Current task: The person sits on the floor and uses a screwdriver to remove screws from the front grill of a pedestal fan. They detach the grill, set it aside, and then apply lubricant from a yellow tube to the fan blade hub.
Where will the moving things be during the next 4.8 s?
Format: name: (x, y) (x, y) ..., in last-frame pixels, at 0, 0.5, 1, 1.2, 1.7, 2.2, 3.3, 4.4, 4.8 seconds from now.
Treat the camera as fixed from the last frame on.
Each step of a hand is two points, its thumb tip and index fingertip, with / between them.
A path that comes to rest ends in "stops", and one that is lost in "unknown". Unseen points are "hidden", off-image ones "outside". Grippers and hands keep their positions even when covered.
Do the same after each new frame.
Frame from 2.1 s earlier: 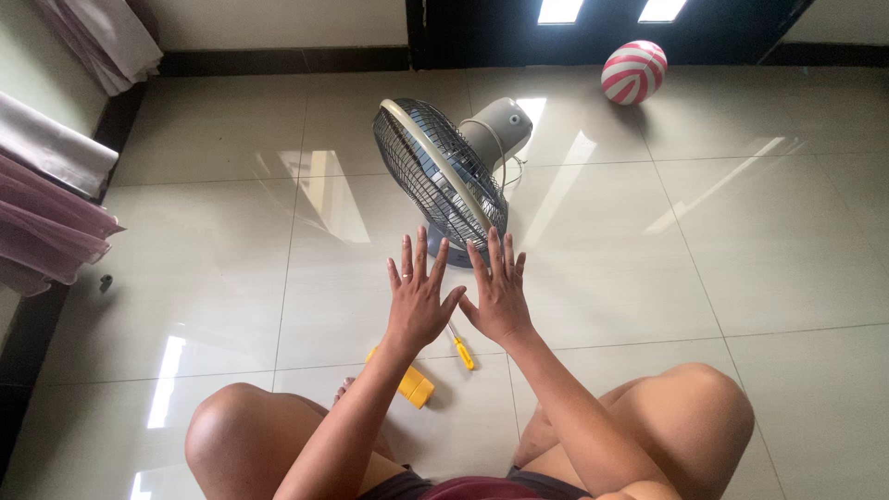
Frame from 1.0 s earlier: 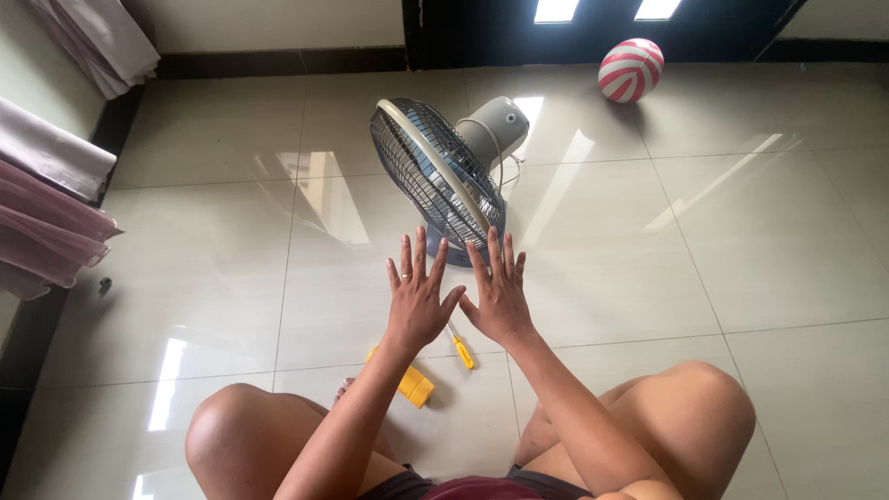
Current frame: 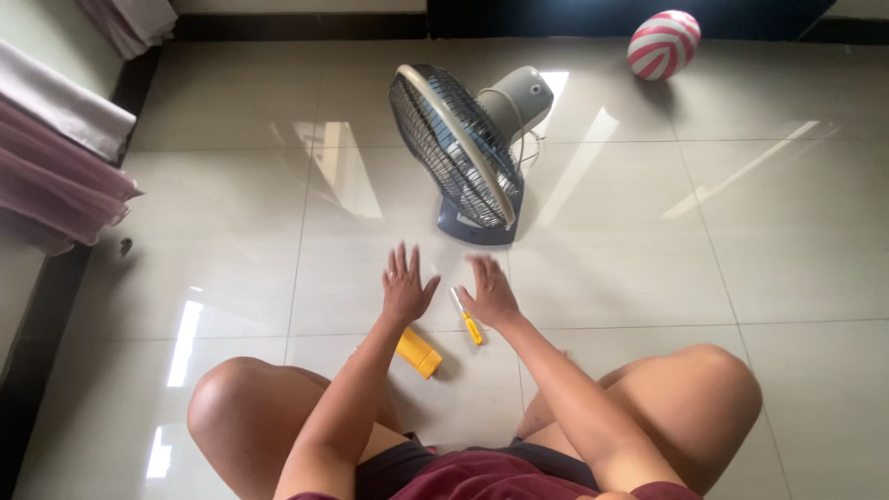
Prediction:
yellow-handled screwdriver: (468, 319) (468, 319) (468, 319) (468, 319) (468, 319) (468, 321) (461, 320) (490, 224) (499, 178)
yellow lubricant tube: (417, 351) (406, 344) (415, 332) (420, 322) (422, 318) (423, 318) (418, 326) (413, 335) (413, 335)
left hand: (439, 279)/(413, 246) (435, 336)/(387, 348) (446, 342)/(409, 345) (448, 331)/(420, 341) (442, 320)/(416, 326) (442, 327)/(416, 326) (435, 341)/(412, 340) (409, 188)/(396, 183) (396, 110)/(388, 101)
right hand: (461, 289)/(470, 258) (453, 357)/(455, 334) (424, 367)/(427, 358) (429, 355)/(443, 344) (450, 335)/(460, 323) (474, 344)/(485, 322) (477, 318)/(470, 324) (484, 229)/(480, 241) (451, 202)/(505, 148)

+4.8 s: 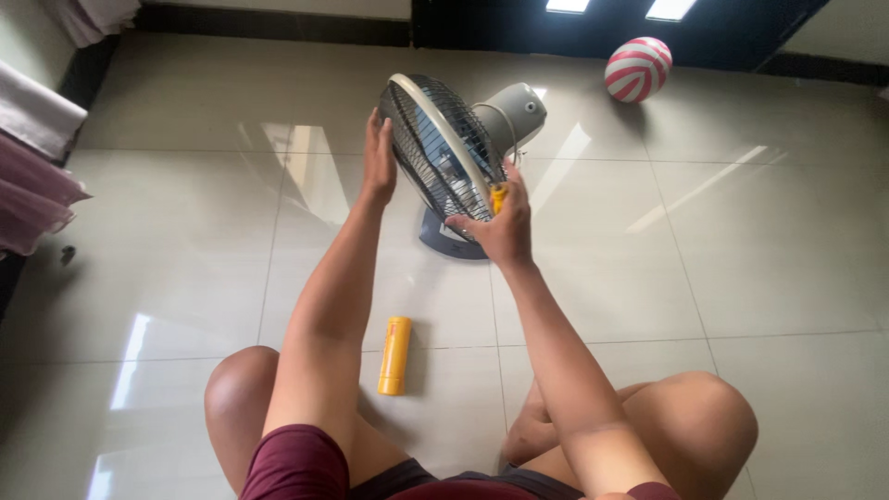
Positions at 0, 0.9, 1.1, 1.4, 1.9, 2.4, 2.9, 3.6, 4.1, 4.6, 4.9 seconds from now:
electric fan with blue blades: (450, 156) (483, 170) (483, 174) (474, 173) (483, 165) (500, 172) (493, 185) (497, 223) (504, 243) (486, 251) (465, 242)
yellow-handled screwdriver: (497, 197) (575, 179) (577, 191) (557, 210) (573, 196) (618, 199) (626, 205) (627, 229) (643, 246) (563, 266) (497, 270)
left hand: (384, 120)/(374, 110) (395, 124)/(391, 118) (392, 128)/(395, 121) (391, 140)/(397, 140) (401, 133)/(402, 129) (428, 137)/(402, 149) (414, 164)/(386, 184) (530, 226)/(497, 150) (543, 274)/(513, 193) (517, 298)/(486, 202) (490, 291)/(423, 199)
right hand: (446, 220)/(503, 166) (523, 214)/(557, 158) (521, 230)/(559, 172) (502, 246)/(545, 186) (519, 224)/(555, 181) (559, 224)/(591, 201) (572, 233)/(597, 204) (568, 274)/(601, 195) (628, 240)/(618, 240) (503, 288)/(560, 259) (473, 306)/(508, 276)

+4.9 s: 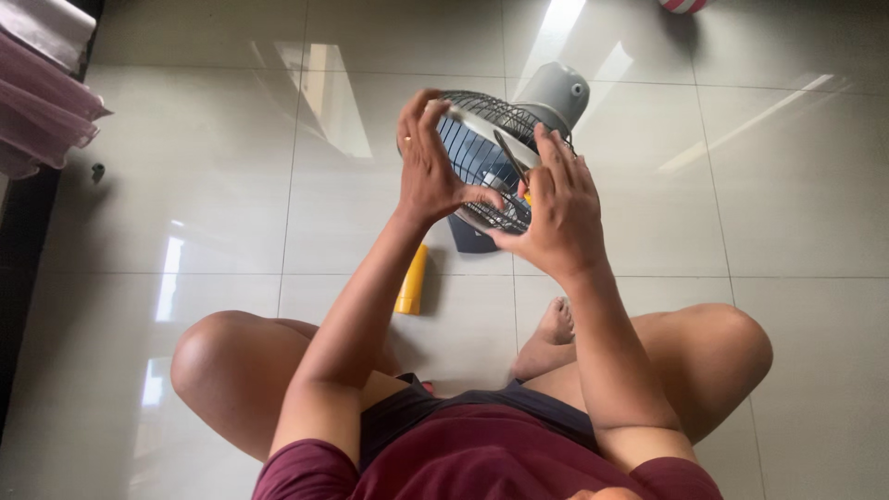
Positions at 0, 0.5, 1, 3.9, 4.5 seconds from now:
electric fan with blue blades: (486, 160) (515, 141) (510, 130) (485, 137) (472, 145)
yellow-handled screwdriver: (518, 174) (607, 107) (596, 96) (644, 99) (553, 257)
left hand: (509, 204)/(443, 103) (475, 218)/(463, 200) (460, 169)/(490, 163) (462, 215)/(486, 207) (478, 218)/(477, 219)
right hand: (491, 220)/(529, 185) (531, 159)/(588, 85) (526, 152)/(582, 65) (627, 81)/(626, 90) (562, 266)/(557, 266)

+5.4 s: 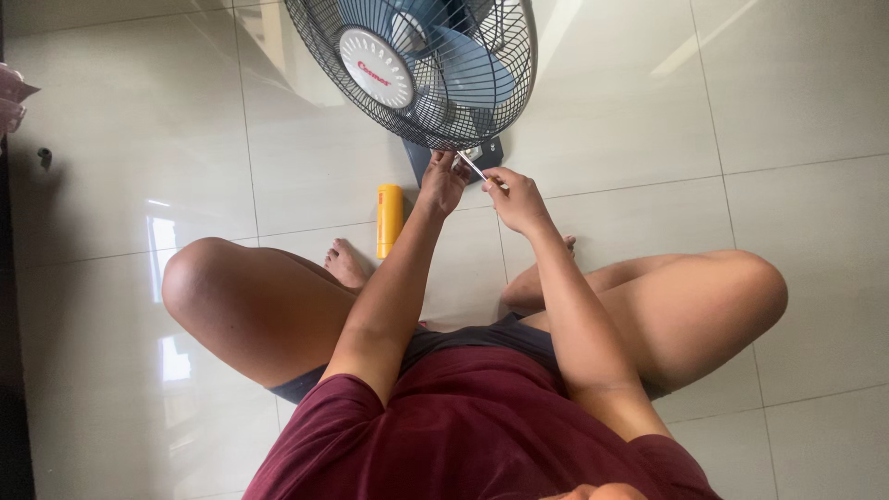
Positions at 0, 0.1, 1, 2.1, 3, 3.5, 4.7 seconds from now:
yellow-handled screwdriver: (481, 174) (484, 171) (520, 183) (494, 163) (487, 162) (492, 169) (490, 173)
left hand: (450, 148)/(451, 141) (451, 148)/(451, 142) (495, 162)/(501, 164) (451, 154)/(455, 156) (455, 150)/(449, 148) stops
right hand: (488, 185)/(485, 175) (490, 180)/(487, 172) (514, 188)/(521, 177) (489, 167)/(488, 156) (492, 158)/(483, 155) (496, 161)/(484, 164) (497, 166)/(485, 166)

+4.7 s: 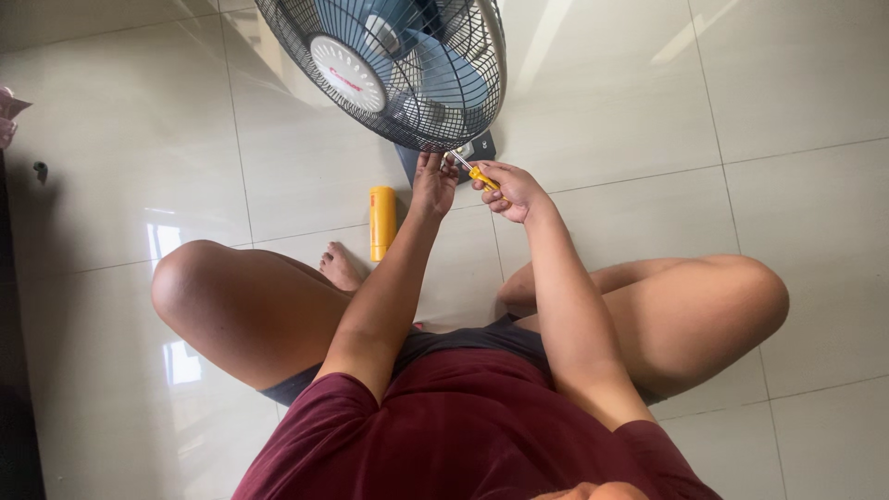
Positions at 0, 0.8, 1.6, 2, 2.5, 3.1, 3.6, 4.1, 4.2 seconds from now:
electric fan with blue blades: (396, 62) (396, 65) (399, 62) (402, 60) (387, 58) (425, 37) (438, 43) (422, 58) (422, 58)
yellow-handled screwdriver: (475, 172) (476, 173) (470, 159) (521, 148) (512, 94) (583, 56) (582, 95) (499, 178) (493, 181)
left hand: (435, 148)/(434, 145) (437, 148)/(435, 147) (440, 148)/(437, 146) (409, 147)/(418, 151) (337, 111)/(383, 99) (369, 110)/(395, 102) (398, 139)/(399, 130) (349, 134)/(342, 132) (389, 150)/(389, 156)
right hand: (482, 165)/(470, 166) (481, 165)/(470, 167) (478, 168)/(476, 156) (508, 142)/(513, 152) (442, 118)/(502, 93) (529, 55)/(569, 58) (555, 81)/(568, 93) (518, 156)/(506, 163) (509, 159)/(498, 163)

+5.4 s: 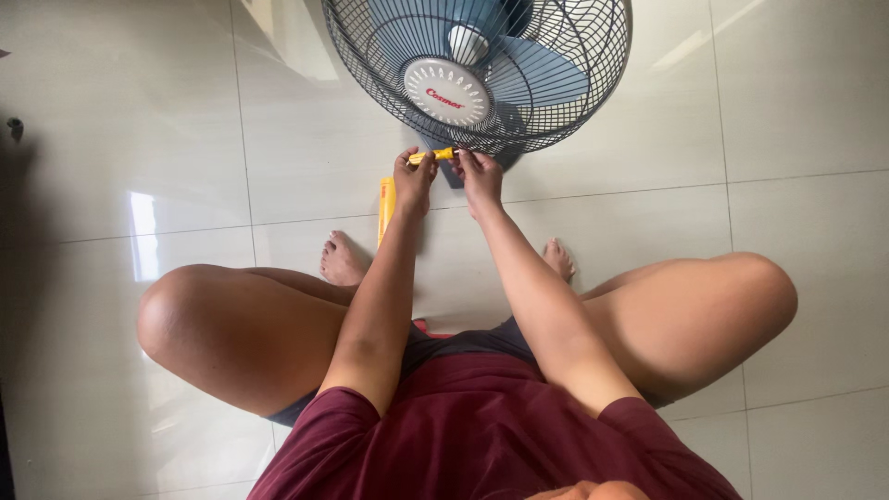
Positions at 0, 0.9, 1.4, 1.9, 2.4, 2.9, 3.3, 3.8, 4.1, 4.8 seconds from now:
electric fan with blue blades: (475, 62) (477, 62) (483, 54) (488, 49) (498, 41) (494, 38) (493, 38) (491, 45) (470, 47) (471, 44)
yellow-handled screwdriver: (439, 156) (447, 148) (449, 143) (461, 157) (473, 163) (474, 212) (471, 210) (480, 179) (477, 176) (535, 169)
left hand: (430, 151)/(418, 146) (436, 144)/(439, 142) (435, 142)/(439, 140) (441, 161)/(444, 157) (458, 171)/(455, 175) (361, 92)/(338, 78) (366, 113)/(369, 106) (471, 193)/(475, 200) (473, 186)/(474, 191) (356, 92)/(347, 88)
right hand: (461, 151)/(454, 152) (473, 146)/(468, 145) (482, 159)/(513, 131) (485, 150)/(520, 124) (498, 149)/(525, 120) (497, 150)/(524, 122) (495, 148)/(524, 119) (499, 156)/(521, 123) (500, 160)/(485, 154) (548, 147)/(549, 145)

